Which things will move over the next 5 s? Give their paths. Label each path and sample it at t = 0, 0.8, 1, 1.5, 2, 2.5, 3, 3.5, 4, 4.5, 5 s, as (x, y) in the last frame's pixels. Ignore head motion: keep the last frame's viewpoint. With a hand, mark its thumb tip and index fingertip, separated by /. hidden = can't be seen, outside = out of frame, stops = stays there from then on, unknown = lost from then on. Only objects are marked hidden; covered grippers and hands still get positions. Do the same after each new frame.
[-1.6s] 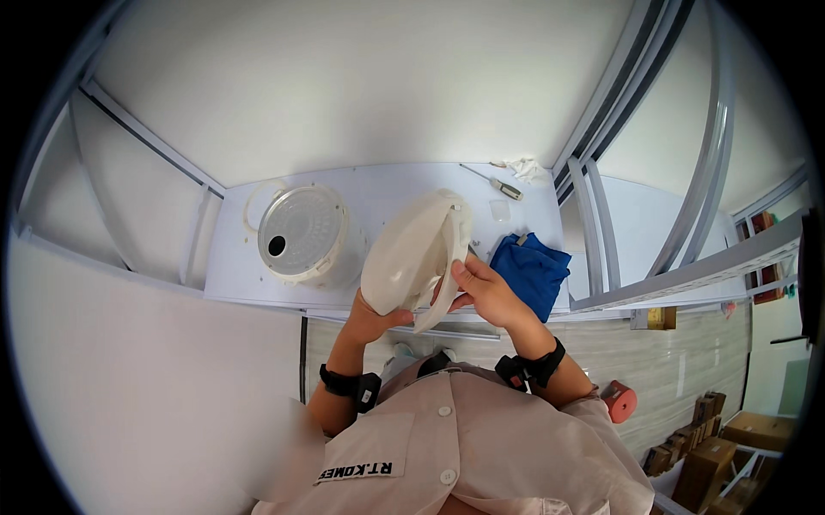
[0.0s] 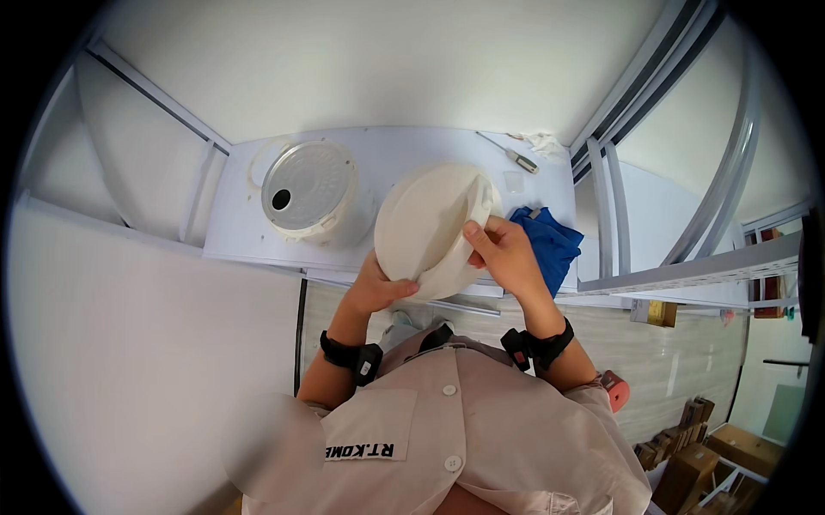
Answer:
white round rice cooker lid: (436, 232) (462, 238) (463, 238) (463, 235) (456, 234) (450, 236) (444, 238) (421, 238) (378, 225) (302, 202) (313, 190)
left hand: (416, 287)/(415, 232) (441, 262)/(428, 215) (442, 258)/(430, 216) (436, 254)/(430, 217) (404, 243)/(408, 221) (394, 242)/(396, 222) (380, 234)/(386, 222) (367, 244)/(346, 210) (323, 240)/(314, 191) (258, 179)/(269, 156) (272, 150)/(293, 144)
right hand: (460, 232)/(467, 219) (497, 232)/(495, 217) (497, 236)/(495, 219) (498, 235)/(500, 213) (484, 242)/(504, 217) (498, 243)/(503, 223) (485, 267)/(508, 209) (460, 253)/(486, 202) (416, 239)/(455, 196) (312, 244)/(382, 180) (296, 263)/(374, 188)

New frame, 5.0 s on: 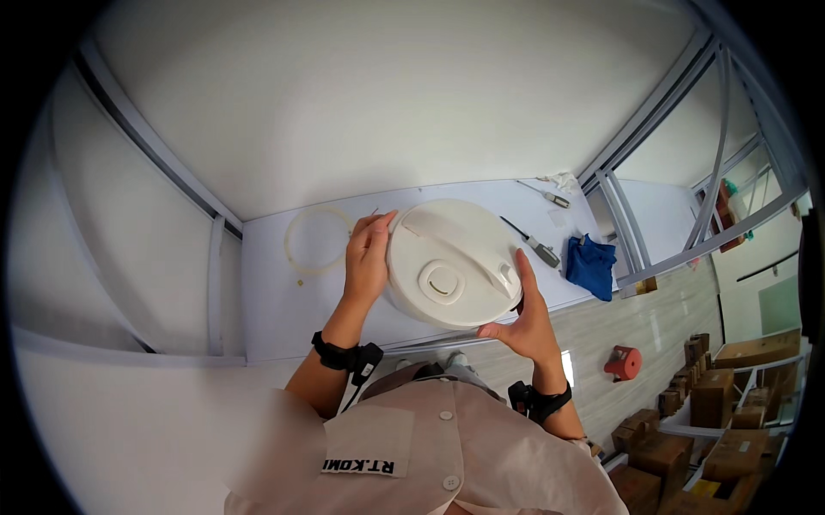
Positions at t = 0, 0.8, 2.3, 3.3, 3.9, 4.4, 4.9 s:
white round rice cooker lid: (454, 263) (520, 274) (512, 297) (510, 278) (518, 279) stops
left hand: (378, 221)/(392, 214) (443, 276)/(444, 219) (482, 296)/(475, 284) (515, 309)/(512, 288) (525, 301)/(522, 282) (540, 294)/(540, 283) (535, 293)/(533, 289)
right hand: (474, 340)/(518, 251) (530, 350)/(573, 290) (549, 292)/(545, 275) (558, 278)/(559, 267) (550, 274)/(551, 271) (542, 286)/(540, 284) (540, 283)/(535, 277)

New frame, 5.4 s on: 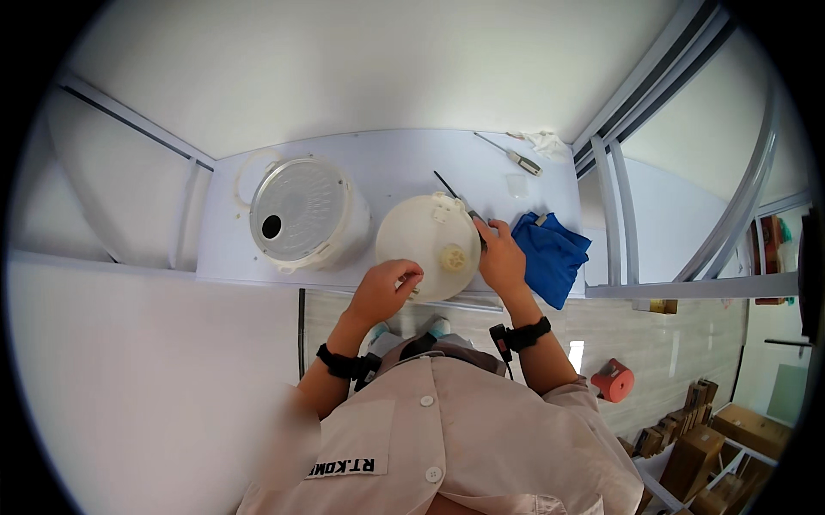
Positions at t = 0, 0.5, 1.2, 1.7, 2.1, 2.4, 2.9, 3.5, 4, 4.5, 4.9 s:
large gray-handled screwdriver with black shaft: (468, 210) (468, 209) (485, 266) (501, 270) (498, 275) (496, 273) (492, 270) (494, 270) (496, 271) (496, 278) (481, 292)
small metal screw: hidden hidden (399, 259) (417, 241) (422, 242) (422, 241) (419, 239) (418, 240) (422, 245) hidden hidden
left hand: (419, 279)/(419, 274) (415, 282)/(414, 277) (401, 246)/(405, 238) (407, 241)/(413, 238) (413, 241)/(419, 238) (414, 241)/(418, 239) (412, 240)/(415, 238) (409, 240)/(414, 238) (414, 243)/(419, 244) (434, 296)/(431, 268) (418, 318)/(430, 282)
right hand: (483, 244)/(478, 220) (481, 240)/(483, 216) (526, 271)/(516, 251) (544, 287)/(534, 265) (539, 297)/(533, 276) (533, 299)/(524, 282) (530, 296)/(520, 282) (532, 297)/(521, 282) (538, 289)/(535, 271) (532, 276)/(536, 269) (510, 290)/(516, 286)

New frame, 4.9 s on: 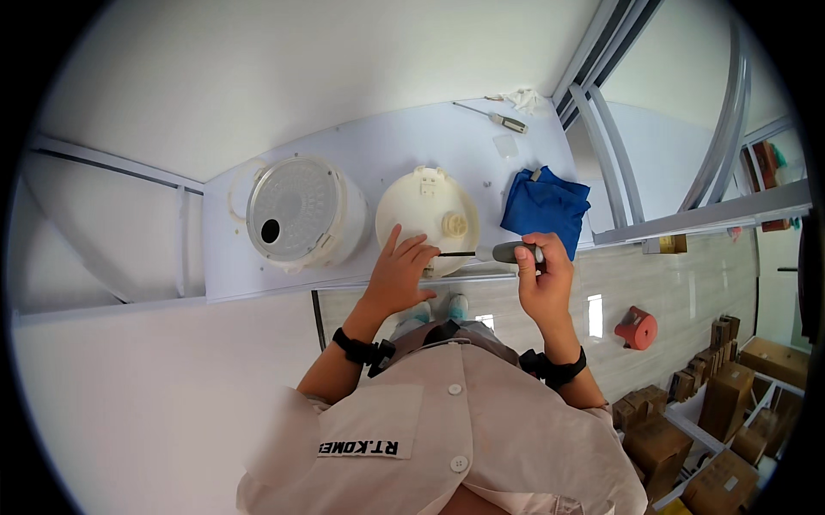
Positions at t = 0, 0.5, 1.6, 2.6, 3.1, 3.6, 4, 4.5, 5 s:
large gray-handled screwdriver with black shaft: (490, 254) (475, 263) (452, 256) stops
left hand: (432, 294)/(437, 255) (431, 276)/(432, 254) (434, 274)/(436, 251) (435, 272)/(442, 239) stops
right hand: (517, 246)/(523, 241) (496, 261)/(508, 253) (458, 258)/(474, 246) (456, 262)/(471, 227) (448, 260)/(472, 234) (452, 253)/(473, 237) (447, 259)/(466, 242) (456, 256)/(477, 241) (452, 262)/(472, 243)

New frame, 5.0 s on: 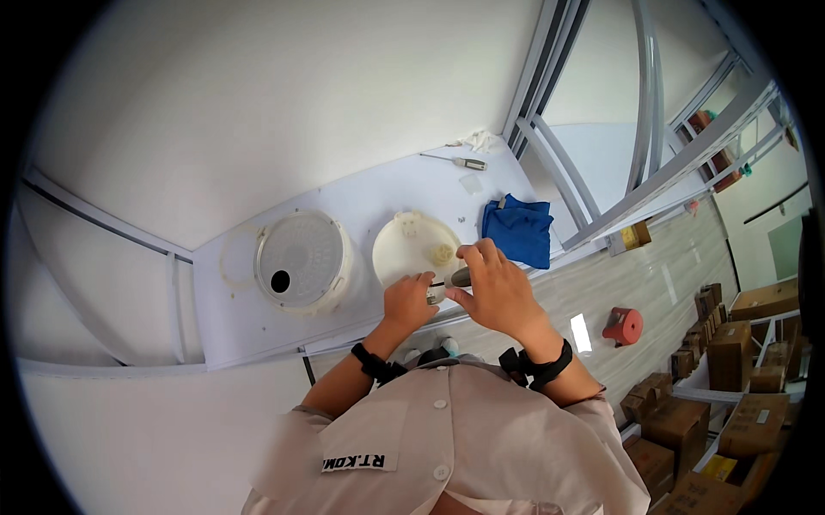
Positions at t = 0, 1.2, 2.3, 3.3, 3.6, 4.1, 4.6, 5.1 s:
large gray-handled screwdriver with black shaft: (454, 279) (454, 277) (449, 279) (451, 277) (469, 272) (488, 282) (521, 273) (541, 237)
left hand: (432, 305)/(432, 279) (433, 306)/(434, 278) (432, 307)/(433, 278) (429, 306)/(428, 283) (427, 307)/(427, 278) (439, 298)/(432, 269) (472, 261)/(470, 249) (470, 230)/(472, 226)
right hand: (453, 281)/(468, 261) (452, 278)/(468, 257) (457, 283)/(462, 266) (460, 275)/(476, 264) (488, 264)/(501, 264) (516, 288)/(521, 284) (551, 277)/(550, 273) (568, 232)/(564, 228)

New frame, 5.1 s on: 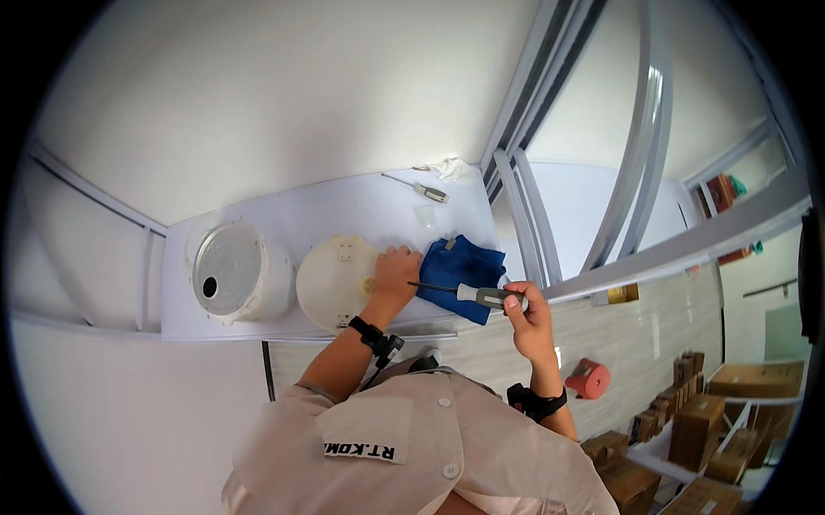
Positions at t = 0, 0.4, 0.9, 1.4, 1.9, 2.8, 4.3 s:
large gray-handled screwdriver with black shaft: (473, 295) (462, 284) (450, 265) (409, 291) (384, 335) (404, 330) (361, 325)
small metal screw: hidden hidden (367, 259) (335, 279) (309, 317) (350, 328) hidden
left hand: (415, 264)/(419, 260) (416, 260)/(416, 260) (360, 264)/(364, 257) (329, 283)/(335, 275) (305, 322)/(312, 314) (351, 333)/(347, 324) (359, 336)/(353, 309)
right hand: (505, 296)/(505, 289) (495, 282)/(493, 272) (493, 264)/(485, 254) (445, 303)/(448, 286) (420, 340)/(419, 330) (434, 321)/(437, 318) (366, 327)/(385, 317)

